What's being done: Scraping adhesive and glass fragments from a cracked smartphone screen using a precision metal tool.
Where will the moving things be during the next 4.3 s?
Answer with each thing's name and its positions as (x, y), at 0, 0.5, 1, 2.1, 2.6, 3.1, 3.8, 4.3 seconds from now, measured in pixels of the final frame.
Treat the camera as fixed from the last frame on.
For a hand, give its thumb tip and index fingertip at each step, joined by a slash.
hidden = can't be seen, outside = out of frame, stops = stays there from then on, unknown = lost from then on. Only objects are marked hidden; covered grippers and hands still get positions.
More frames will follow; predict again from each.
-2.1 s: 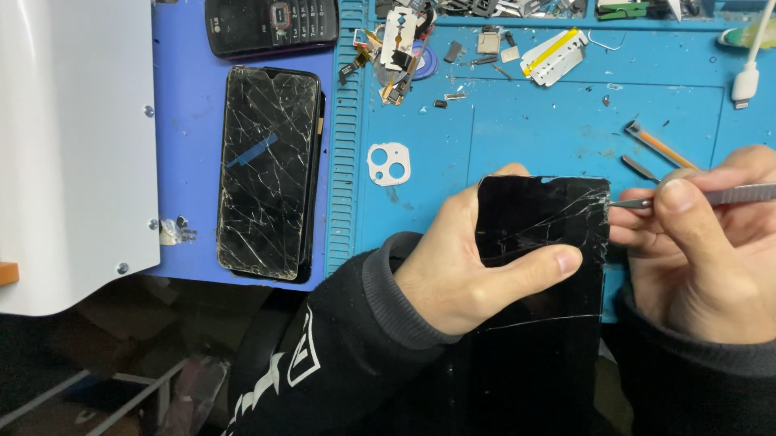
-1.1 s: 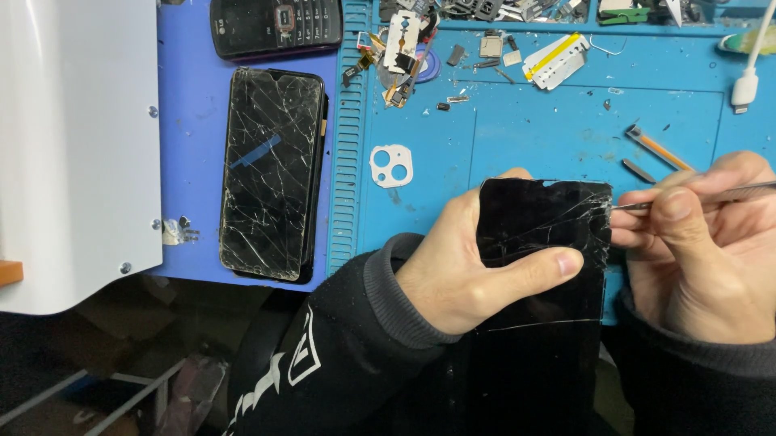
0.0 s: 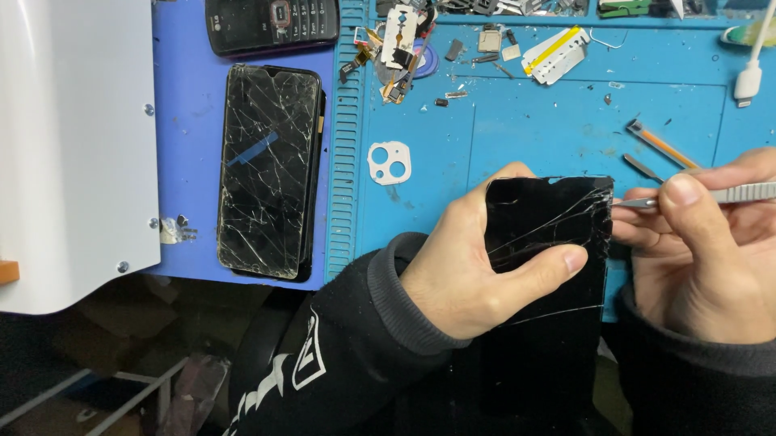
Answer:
metal scalpel: (721, 195) (722, 196) (718, 204) (722, 208) (737, 195) (722, 211) (714, 231) (717, 248)
left hand: (583, 261)/(554, 240) (582, 261)/(564, 239) (579, 257)/(548, 242) (579, 261)/(561, 242) (572, 251)/(563, 224) stops
right hand: (681, 184)/(705, 187) (683, 186)/(703, 189) (677, 192)/(701, 196) (683, 199)/(702, 202) (718, 187)/(721, 180) (686, 201)/(692, 212) (676, 217)/(704, 224) (679, 212)/(695, 211)

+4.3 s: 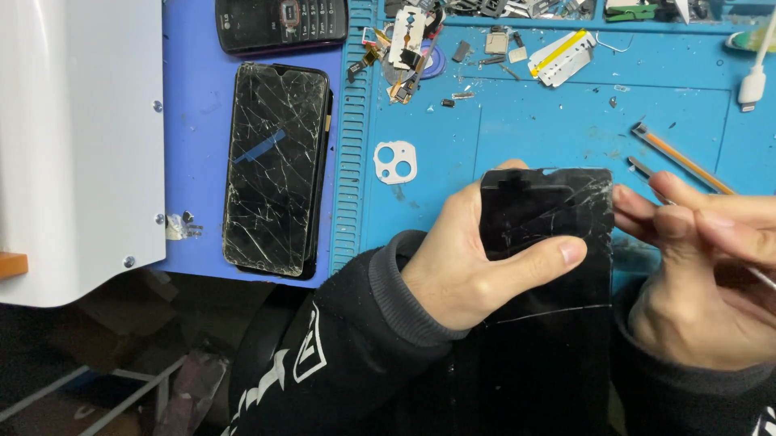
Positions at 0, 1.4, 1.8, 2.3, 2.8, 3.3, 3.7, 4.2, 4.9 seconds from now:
cracked black smartphone screen panel: (547, 299) (545, 300) (548, 290) (549, 284) (544, 279) (549, 281) (548, 281) (546, 279) (554, 277)
metal scalpel: (718, 248) (731, 229) (730, 200) (717, 189) (726, 197) (719, 184) (712, 187) (710, 188) (704, 198)
left hand: (573, 255)/(564, 228) (577, 258)/(556, 238) (581, 250)/(555, 233) (579, 242)/(556, 223) (571, 237)/(550, 219) (580, 239)/(555, 220) (581, 242)/(556, 223) (582, 242)/(553, 214) (582, 240)/(551, 224)
right hand: (680, 212)/(696, 211) (678, 188)/(687, 197) (703, 191)/(713, 201) (694, 177)/(690, 190) (720, 193)/(726, 201) (718, 185)/(718, 178) (707, 188)/(716, 191) (700, 185)/(712, 185) (695, 187)/(695, 188)

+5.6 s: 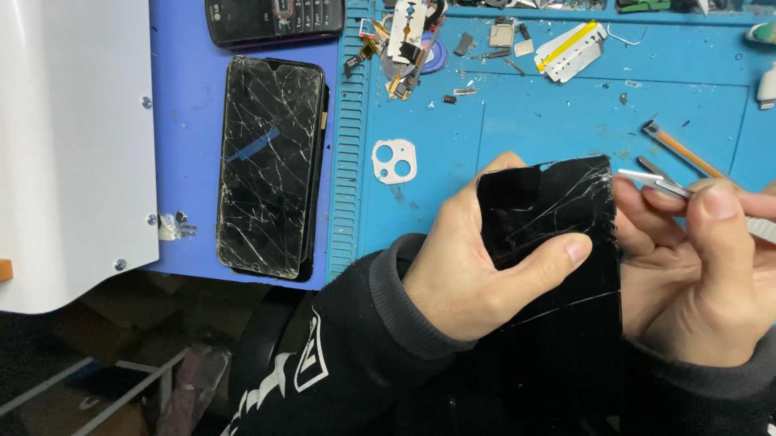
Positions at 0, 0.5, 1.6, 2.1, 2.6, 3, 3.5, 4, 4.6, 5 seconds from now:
metal scalpel: (723, 212) (718, 215) (716, 217) (726, 218) (724, 226) (717, 224) (715, 223) (727, 211) (742, 201) (763, 199)
left hand: (581, 250)/(552, 232) (584, 251)/(557, 227) (584, 252)/(553, 231) (592, 267)/(567, 234) (589, 259)/(559, 236) (583, 257)/(555, 236) (583, 256)/(562, 232) (582, 262)/(576, 234) (581, 261)/(568, 231) (577, 262)/(561, 238)
right hand: (712, 210)/(702, 213) (698, 217)/(712, 222) (703, 202)/(699, 208) (730, 192)/(709, 192) (718, 222)/(705, 236) (700, 229)/(711, 233) (697, 208)/(700, 215) (723, 215)/(717, 209) (737, 214)/(706, 218) (765, 230)/(718, 221)

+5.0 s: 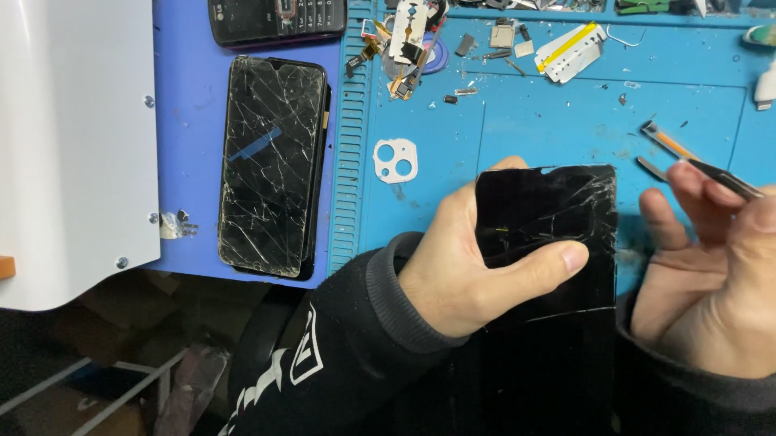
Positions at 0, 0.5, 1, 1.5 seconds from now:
cracked black smartphone screen panel: (547, 299) (534, 266) (539, 271) (537, 273)
metal scalpel: (758, 197) (649, 283) (656, 283) (751, 230)
left hand: (575, 260)/(559, 237) (537, 208)/(534, 181) (547, 221)/(540, 189) (551, 223)/(542, 197)
right hand: (760, 228)/(714, 219) (616, 271)/(627, 247) (614, 236)/(623, 201) (735, 216)/(710, 221)

